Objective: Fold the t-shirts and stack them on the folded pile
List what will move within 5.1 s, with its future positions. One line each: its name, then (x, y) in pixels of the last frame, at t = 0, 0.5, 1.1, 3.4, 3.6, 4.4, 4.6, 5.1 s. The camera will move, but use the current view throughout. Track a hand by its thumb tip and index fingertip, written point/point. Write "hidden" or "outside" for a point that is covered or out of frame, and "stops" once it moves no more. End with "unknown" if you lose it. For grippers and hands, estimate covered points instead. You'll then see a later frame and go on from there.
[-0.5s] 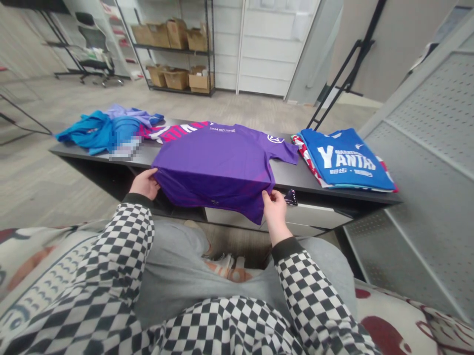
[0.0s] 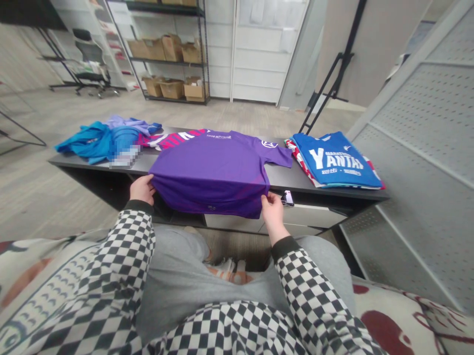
purple t-shirt with pink sleeve: (212, 168) (211, 166) (211, 171) (202, 174) (204, 175) (199, 173) stops
left hand: (153, 175)/(150, 176) (167, 178)/(158, 173) (260, 230)/(260, 234) (240, 237)/(235, 240) (234, 221)/(234, 215) (236, 199)/(237, 204) (238, 203)/(238, 206) (240, 215)/(240, 213)
right hand: (263, 194)/(263, 195) (268, 207)/(272, 205) (294, 153)/(292, 156) (216, 105)/(216, 104) (199, 116)/(202, 119) (206, 147)/(209, 145) (208, 149)/(205, 143) (200, 158)/(193, 155)

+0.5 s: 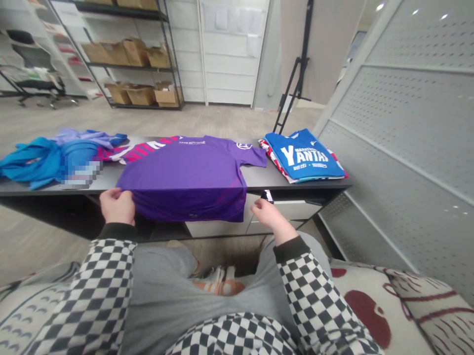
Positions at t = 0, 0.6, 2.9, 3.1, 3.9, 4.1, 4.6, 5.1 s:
purple t-shirt with pink sleeve: (187, 175) (188, 179) (177, 184) (180, 184) (174, 183) (177, 184) (172, 185) (172, 188)
left hand: (136, 193)/(124, 190) (243, 233)/(244, 237) (223, 245)/(218, 249) (216, 228)/(216, 222) (215, 206)/(217, 211) (218, 209)/(219, 212) (221, 222)/(221, 219) (221, 225)/(221, 220)
right hand: (249, 209)/(253, 206) (268, 153)/(267, 156) (184, 111)/(184, 109) (168, 123)/(171, 126) (179, 155)/(182, 152) (182, 157)/(178, 151) (173, 167)/(165, 165) (169, 170)/(168, 171)

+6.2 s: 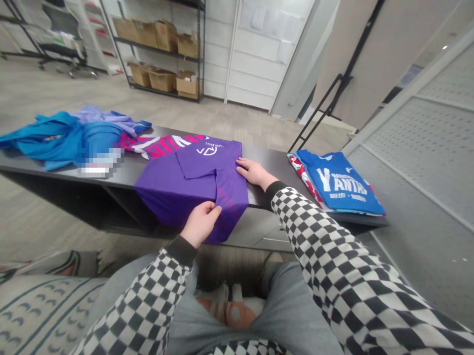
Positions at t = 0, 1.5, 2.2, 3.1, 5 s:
purple t-shirt with pink sleeve: (197, 183) (207, 179) (240, 187) (228, 194) (250, 194)
left hand: (221, 206)/(215, 214) (235, 238)/(234, 236) (201, 233)/(195, 235) (208, 225)/(201, 229) (247, 257)/(243, 261)
right hand: (236, 168)/(234, 162) (237, 160)/(241, 155) (258, 151)/(260, 147) unknown

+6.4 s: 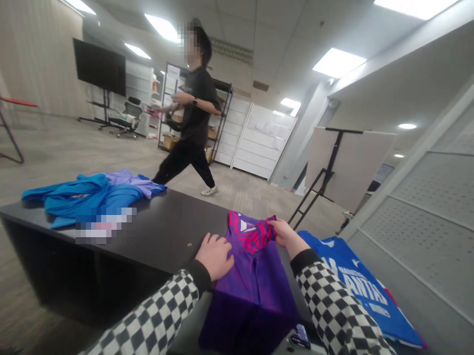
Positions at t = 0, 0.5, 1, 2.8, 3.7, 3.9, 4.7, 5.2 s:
purple t-shirt with pink sleeve: (250, 274) (243, 274) (235, 273) (252, 269) (249, 273) (242, 271) (241, 273) (236, 272)
left hand: (232, 254)/(230, 252) (229, 218)/(226, 220) (229, 213)/(227, 210) (231, 218)/(231, 214) (228, 219)/(232, 216) (216, 232)/(220, 228) (216, 308)/(205, 308) (215, 312)/(207, 309)
right hand: (263, 224)/(266, 221) (264, 234)/(263, 231) (265, 233)/(267, 232) unknown

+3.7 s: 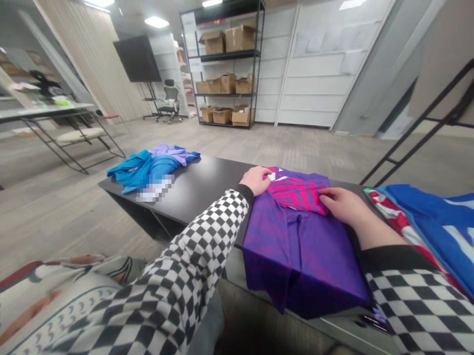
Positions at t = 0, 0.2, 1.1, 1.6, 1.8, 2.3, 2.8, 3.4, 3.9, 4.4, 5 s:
purple t-shirt with pink sleeve: (300, 237) (289, 235) (286, 236) (282, 235) (281, 237) (280, 278) (284, 309) (288, 290) (303, 248) (287, 209) (289, 207)
left hand: (267, 178)/(272, 175) (251, 193)/(256, 189) (257, 267)/(248, 264) (257, 270)/(250, 265) (257, 297)/(250, 288) (240, 344)/(241, 328) outside/(221, 354) (208, 346)/(234, 344) (265, 224)/(260, 221) unknown
right hand: (320, 194)/(315, 193) (320, 197)/(312, 194) (347, 313)/(365, 301) (301, 293)/(312, 296) (288, 310)/(297, 305) outside outside outside (395, 252)/(359, 253) (324, 180)/(324, 182) (348, 201)/(346, 189)

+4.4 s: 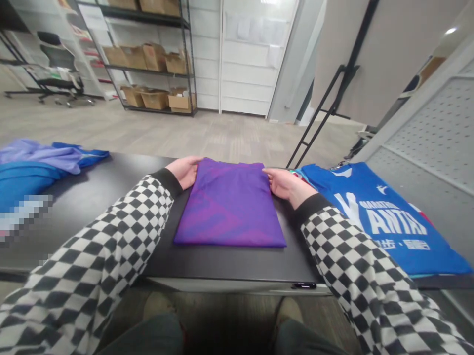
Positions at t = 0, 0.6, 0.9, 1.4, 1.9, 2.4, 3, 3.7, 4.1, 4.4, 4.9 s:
purple t-shirt with pink sleeve: (231, 201) (230, 202) (228, 209) (226, 314) (218, 336) (223, 222) (240, 202) (204, 211) (200, 212) (208, 221) hidden
right hand: (259, 167)/(260, 169) (277, 186)/(276, 174) (270, 287)/(258, 257) outside (294, 220)/(283, 222) (258, 176)/(253, 172) (262, 183)/(260, 185) (237, 218)/(232, 210) (237, 274)/(226, 250) (259, 272)/(248, 267) unknown

